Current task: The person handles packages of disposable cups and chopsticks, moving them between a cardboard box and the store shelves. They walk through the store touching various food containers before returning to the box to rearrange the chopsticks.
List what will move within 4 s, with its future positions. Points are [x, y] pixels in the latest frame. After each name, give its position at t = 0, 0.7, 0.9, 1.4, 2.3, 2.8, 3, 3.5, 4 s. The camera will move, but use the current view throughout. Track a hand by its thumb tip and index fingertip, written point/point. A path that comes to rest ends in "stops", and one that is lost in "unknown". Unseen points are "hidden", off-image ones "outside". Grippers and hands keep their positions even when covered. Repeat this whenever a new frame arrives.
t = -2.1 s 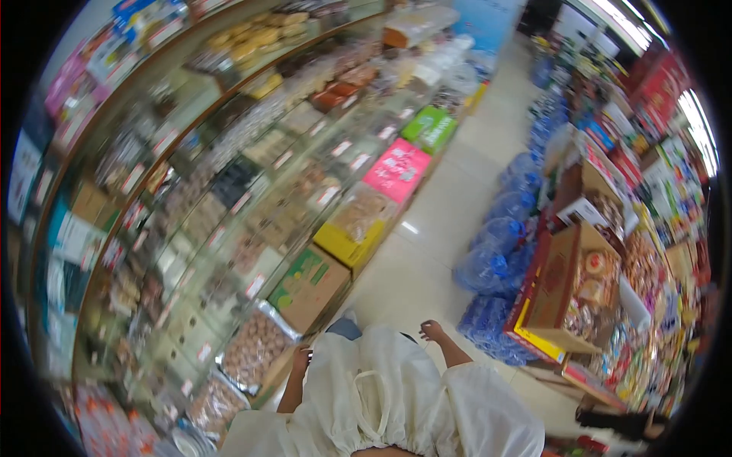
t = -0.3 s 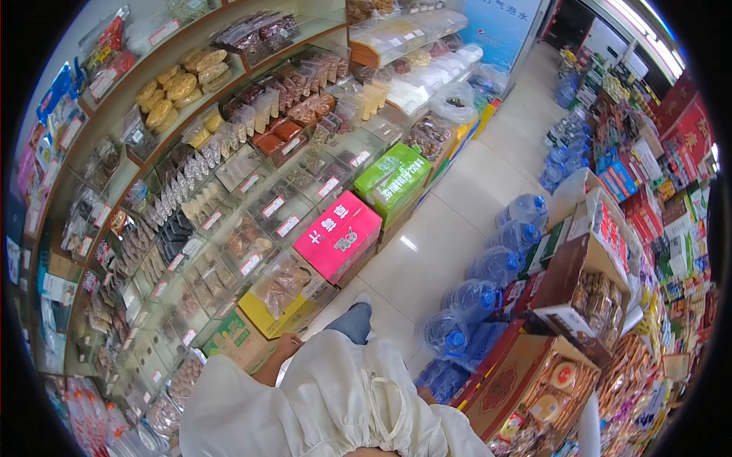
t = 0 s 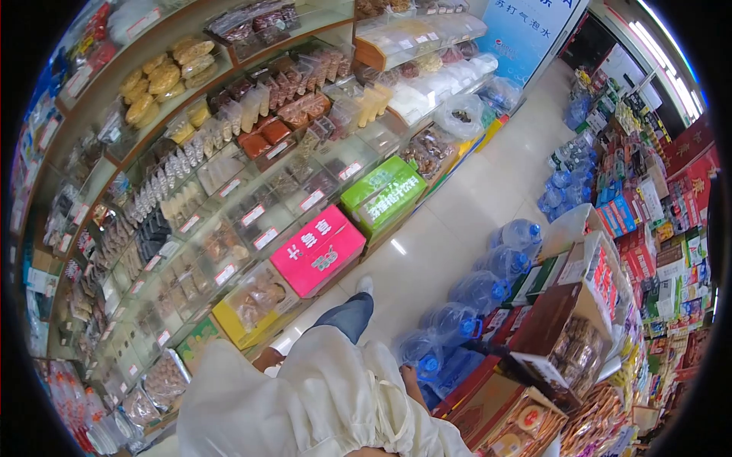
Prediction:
left hand: [286, 354]/[282, 358] [324, 259]/[330, 269] [310, 302]/[318, 307] [395, 305]/[397, 308] [446, 292]/[445, 291] [462, 296]/[461, 298] stops
right hand: [401, 367]/[402, 364] [436, 264]/[435, 263] [411, 214]/[411, 213] [378, 166]/[377, 171] [400, 136]/[399, 143] [397, 111]/[396, 115] [390, 100]/[390, 107] [388, 96]/[387, 109] [400, 120]/[399, 125]

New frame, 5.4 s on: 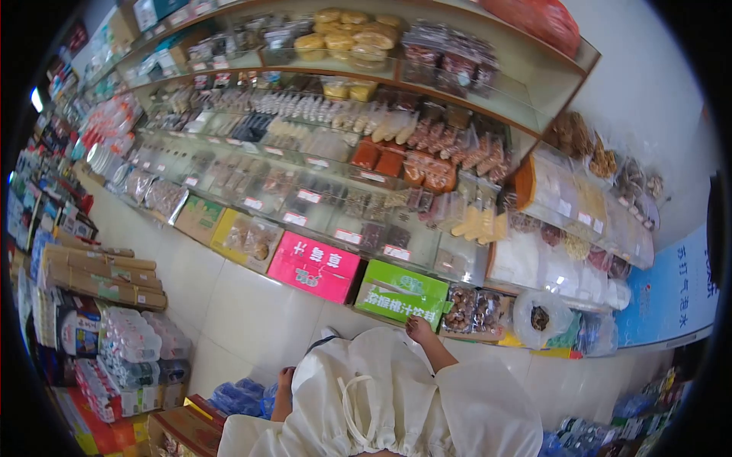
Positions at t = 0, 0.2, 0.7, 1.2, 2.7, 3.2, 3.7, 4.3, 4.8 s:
left hand: [291, 368]/[295, 367] [278, 373]/[282, 372] [281, 411]/[284, 412] [222, 342]/[228, 343] [152, 335]/[157, 336] [124, 277]/[128, 278] [125, 279]/[129, 282] [107, 261]/[110, 262] [103, 251]/[106, 253]
right hand: [412, 316]/[410, 314] [374, 301]/[373, 298] [331, 304]/[337, 296] [307, 305]/[316, 306] [186, 246]/[189, 246] [147, 208]/[150, 203] [144, 202]/[150, 199] [125, 188]/[129, 186] [124, 189]/[129, 188]

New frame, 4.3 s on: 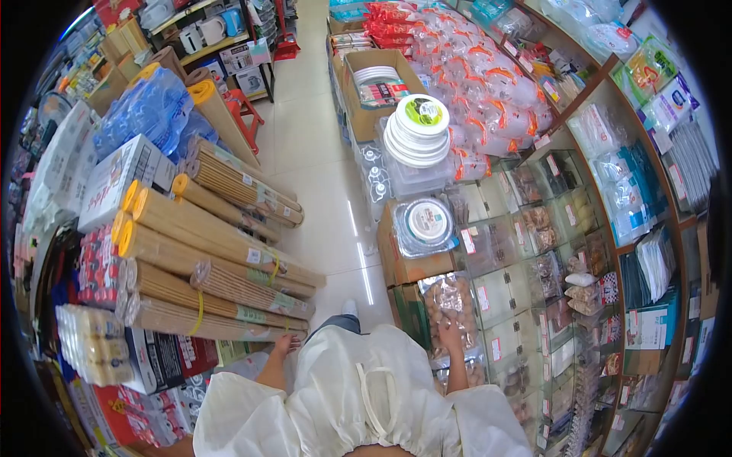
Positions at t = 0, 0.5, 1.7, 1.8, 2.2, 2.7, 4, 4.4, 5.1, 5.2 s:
bunch of teal chopstick packs: [387, 98] [387, 98] [387, 98] [387, 98] [387, 98] [393, 101] [392, 84] [400, 69] [391, 73] [387, 73]
left hand: [293, 335]/[297, 336] [288, 290]/[290, 294] [373, 81]/[374, 81] [369, 89]/[369, 89] [369, 88]/[369, 88] [369, 89]/[368, 91] [372, 86]/[378, 85] [381, 87]/[393, 77] [382, 94]/[389, 89] [384, 93]/[389, 93]
right hand: [440, 323]/[444, 319] [429, 295]/[433, 298] [372, 84]/[378, 79] [375, 89]/[385, 85] [378, 102]/[402, 109] [380, 102]/[411, 114] [387, 84]/[398, 94] [395, 67]/[404, 76] [387, 69]/[393, 79] [385, 68]/[390, 79]

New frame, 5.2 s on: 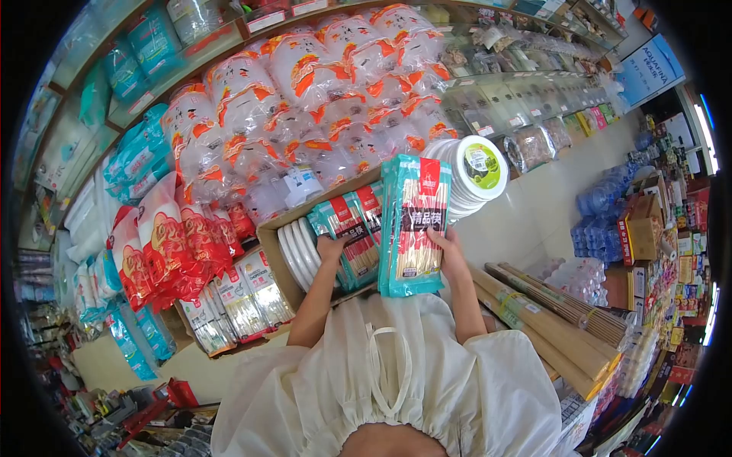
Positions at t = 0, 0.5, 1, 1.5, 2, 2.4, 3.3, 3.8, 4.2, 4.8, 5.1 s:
bunch of teal chopstick packs: [415, 226] [422, 234] [415, 240] [347, 241] stops
teal chopstick pack: [347, 236] [362, 231] [379, 218] stops
left hand: [351, 238]/[331, 233] [369, 234]/[359, 221] [379, 229]/[360, 222] [330, 249]/[323, 245] [360, 261]/[352, 229] [357, 268]/[356, 230] [360, 265]/[352, 240] [307, 295]/[303, 287] [312, 297]/[311, 295] stops
right hand: [429, 230]/[428, 220] [436, 238]/[435, 230] [426, 242]/[426, 235] [348, 240]/[347, 237] [371, 240]/[369, 214] [387, 242]/[390, 209] [395, 252]/[392, 235] [392, 261]/[391, 248] [388, 258]/[389, 249] [397, 242]/[392, 232] [409, 240]/[405, 234]

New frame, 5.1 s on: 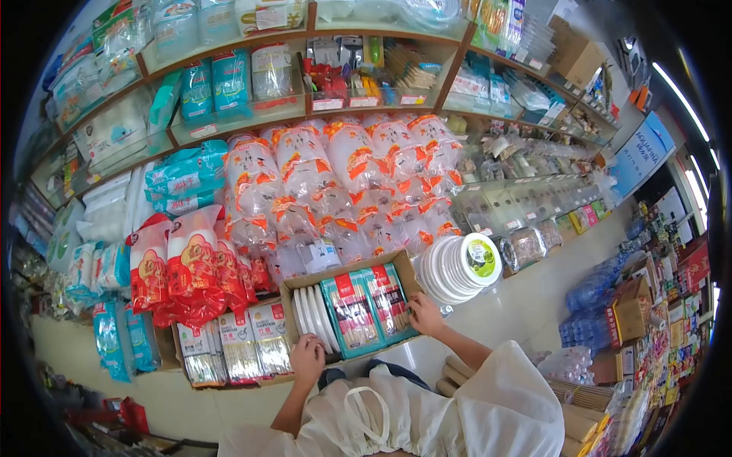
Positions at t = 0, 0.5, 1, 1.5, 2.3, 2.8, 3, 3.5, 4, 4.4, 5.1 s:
left hand: [318, 347]/[320, 345] [344, 309]/[345, 304] [353, 201]/[352, 194] [354, 202]/[349, 194] [350, 177]/[324, 145] [347, 174]/[324, 159] [360, 180]/[349, 158] [347, 336]/[343, 328] [337, 346]/[336, 347] stops
right hand: [414, 314]/[411, 309] [422, 308]/[420, 304] [424, 309]/[425, 307] [427, 308]/[427, 306] [428, 307]/[428, 306] [427, 306]/[427, 305] [427, 307]/[426, 305] [426, 306]/[425, 304] [423, 304]/[424, 303] [422, 305]/[422, 304] [413, 311]/[413, 310]

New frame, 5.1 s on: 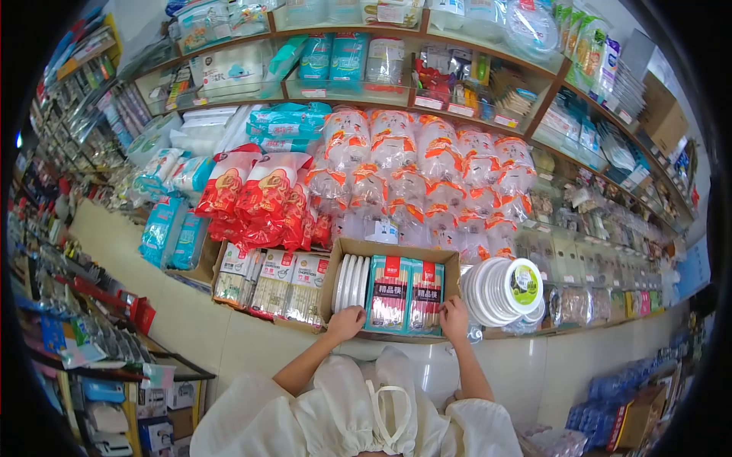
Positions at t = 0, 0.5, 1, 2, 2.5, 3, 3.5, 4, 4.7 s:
left hand: [363, 315]/[362, 314] [344, 316]/[346, 314] [343, 316]/[341, 315] [344, 327]/[340, 322] [348, 324]/[341, 321] [349, 315]/[342, 317] [351, 315]/[343, 317] [352, 319]/[344, 319] [350, 323]/[342, 321]
right hand: [443, 310]/[444, 308] [391, 319]/[391, 315] [392, 312]/[397, 313] [389, 317]/[394, 318] [389, 309]/[397, 311] [388, 302]/[396, 305] [390, 308]/[394, 310] [391, 310]/[396, 312] [390, 317]/[394, 318]

